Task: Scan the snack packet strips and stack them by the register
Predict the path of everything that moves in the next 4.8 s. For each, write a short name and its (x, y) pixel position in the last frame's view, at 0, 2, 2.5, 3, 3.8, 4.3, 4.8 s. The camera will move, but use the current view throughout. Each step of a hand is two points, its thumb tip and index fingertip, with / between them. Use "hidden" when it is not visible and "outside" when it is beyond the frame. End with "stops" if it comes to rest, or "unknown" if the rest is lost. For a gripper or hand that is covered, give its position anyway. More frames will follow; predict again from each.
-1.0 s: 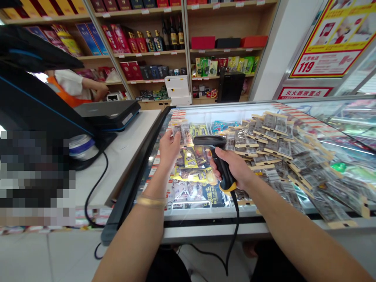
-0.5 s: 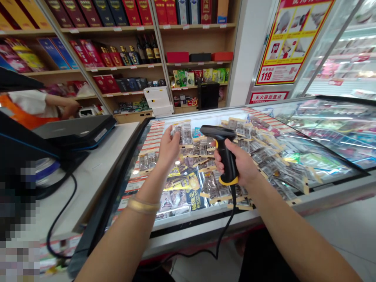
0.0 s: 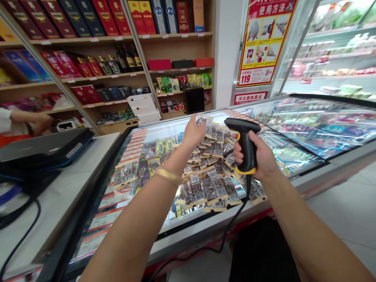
black and yellow barcode scanner: (245, 141) (156, 183) (166, 170) (232, 151) (231, 154) (189, 161) (158, 180)
clear snack packet with tan edges: hidden (131, 166) (140, 158) (182, 141) (183, 144) hidden hidden
right hand: (246, 131)/(235, 137) (148, 179)/(155, 185) (161, 163)/(162, 169) (232, 143)/(222, 149) (232, 145)/(220, 149) (186, 151)/(182, 159) (150, 176)/(155, 182)

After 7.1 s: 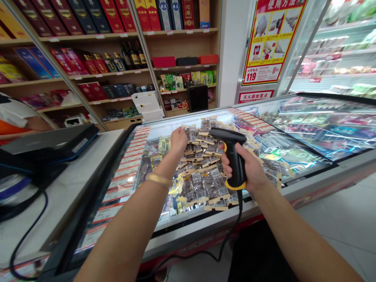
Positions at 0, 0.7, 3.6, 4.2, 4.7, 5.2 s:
black and yellow barcode scanner: (233, 152) (227, 153) (142, 181) (178, 160) (183, 141) (187, 140)
clear snack packet with tan edges: hidden hidden outside (161, 153) (172, 134) (176, 135)
left hand: (183, 130)/(188, 132) (179, 134)/(184, 137) outside (166, 157)/(172, 156) (176, 137)/(183, 135) (179, 137)/(184, 135)
right hand: (233, 144)/(222, 148) (228, 144)/(218, 149) (146, 187)/(148, 190) (177, 159)/(177, 165) (197, 134)/(200, 118) (191, 150)/(187, 140)

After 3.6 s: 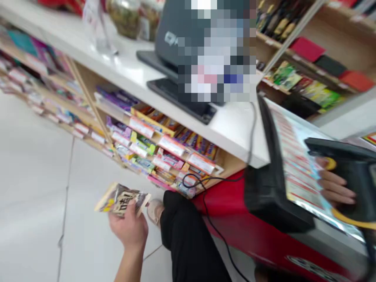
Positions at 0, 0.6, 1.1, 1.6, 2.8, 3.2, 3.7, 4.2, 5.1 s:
black and yellow barcode scanner: (350, 168) outside outside outside outside outside outside outside outside
clear snack packet with tan edges: (122, 201) outside outside outside outside outside outside outside outside
left hand: (137, 199)/(130, 192) outside outside outside outside outside outside outside outside
right hand: (367, 182)/(338, 179) outside outside outside outside outside outside outside outside

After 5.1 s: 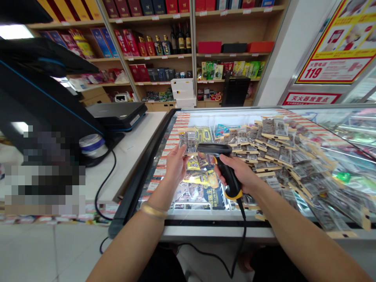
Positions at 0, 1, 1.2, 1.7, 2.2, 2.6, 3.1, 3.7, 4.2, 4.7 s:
black and yellow barcode scanner: (223, 164) (220, 162) (234, 154) (275, 149) (270, 152) (259, 148) (220, 161) (223, 160) (212, 164) (213, 162)
clear snack packet with tan edges: (188, 143) (162, 153) stops
clear snack packet with tan edges: hidden hidden hidden hidden (231, 134) (212, 128) (190, 138) (189, 139) (151, 149) (152, 150)
left hand: (190, 145)/(187, 143) (160, 153)/(158, 148) (180, 149)/(182, 141) (233, 134)/(226, 139) (237, 139)/(225, 145) (207, 128)/(203, 135) (187, 138)/(181, 143) (183, 140)/(178, 142) (143, 152)/(145, 150) (144, 154)/(142, 149)
right hand: (218, 156)/(216, 164) (214, 155)/(212, 162) (229, 144)/(224, 153) (277, 139)/(264, 148) (270, 141)/(256, 148) (257, 137)/(246, 145) (212, 151)/(212, 161) (216, 149)/(214, 160) (203, 153)/(204, 162) (205, 152)/(205, 162)

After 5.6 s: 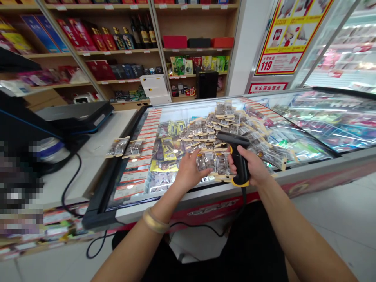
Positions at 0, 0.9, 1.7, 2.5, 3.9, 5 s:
black and yellow barcode scanner: (237, 154) (236, 172) (226, 175) (225, 177) (227, 165) (245, 190)
clear snack packet with tan edges: (205, 162) (189, 156) (185, 155) (184, 154) (146, 146) (146, 146)
left hand: (210, 170)/(201, 149) (183, 157)/(175, 152) (179, 155)/(172, 156) (180, 154)/(174, 157) (195, 151)/(191, 145) (206, 154)/(200, 157)
right hand: (236, 146)/(230, 152) (234, 171)/(226, 172) (220, 179)/(222, 182) (219, 181)/(220, 180) (224, 159)/(218, 162) (240, 193)/(237, 191)

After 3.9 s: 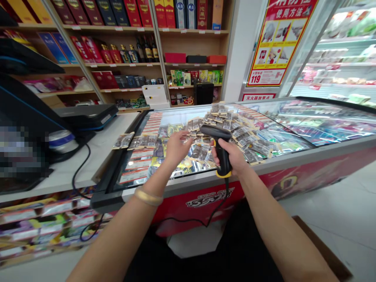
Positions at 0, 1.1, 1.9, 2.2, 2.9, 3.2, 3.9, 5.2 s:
black and yellow barcode scanner: (220, 146) (236, 168) (219, 154) (171, 141) (162, 140) (200, 140) (233, 164) (218, 159)
clear snack packet with tan edges: hidden (204, 143) (178, 135) (164, 135) (135, 137) (130, 141) stops
clear snack packet with tan edges: hidden hidden hidden hidden hidden hidden (202, 150) (180, 136)
left hand: (193, 140)/(190, 135) (203, 144)/(198, 147) (175, 135)/(170, 139) unknown
right hand: (217, 139)/(212, 146) (231, 169)/(230, 172) (213, 150)/(210, 156) (165, 133)/(165, 142) (157, 132)/(156, 141) (193, 131)/(192, 140) (227, 158)/(225, 164) (210, 152)/(209, 159)

